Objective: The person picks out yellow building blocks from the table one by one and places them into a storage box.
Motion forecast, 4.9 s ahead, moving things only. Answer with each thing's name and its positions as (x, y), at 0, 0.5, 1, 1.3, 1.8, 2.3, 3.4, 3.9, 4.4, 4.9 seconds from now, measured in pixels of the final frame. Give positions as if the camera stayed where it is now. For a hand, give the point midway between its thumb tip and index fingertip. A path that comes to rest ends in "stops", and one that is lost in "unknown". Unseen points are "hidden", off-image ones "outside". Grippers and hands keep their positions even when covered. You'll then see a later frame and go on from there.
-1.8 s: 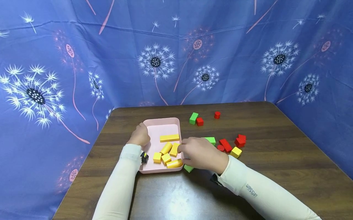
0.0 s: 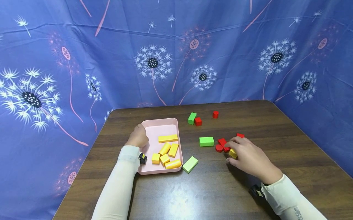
small yellow cube block: (233, 153) (233, 152) (234, 153) (234, 154) (231, 153) (225, 150) (190, 146) (181, 144) (171, 145) (166, 145)
right hand: (230, 155) (233, 156) (237, 155) (237, 155) (232, 154) (227, 154) (192, 150) (182, 148) (174, 148) (170, 149)

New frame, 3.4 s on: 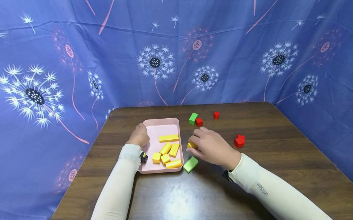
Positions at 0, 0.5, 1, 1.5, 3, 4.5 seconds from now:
small yellow cube block: (192, 146) (183, 144) (173, 145) (168, 145) (156, 145) (157, 146)
right hand: (193, 150) (184, 148) (175, 148) (171, 149) (159, 148) (160, 148)

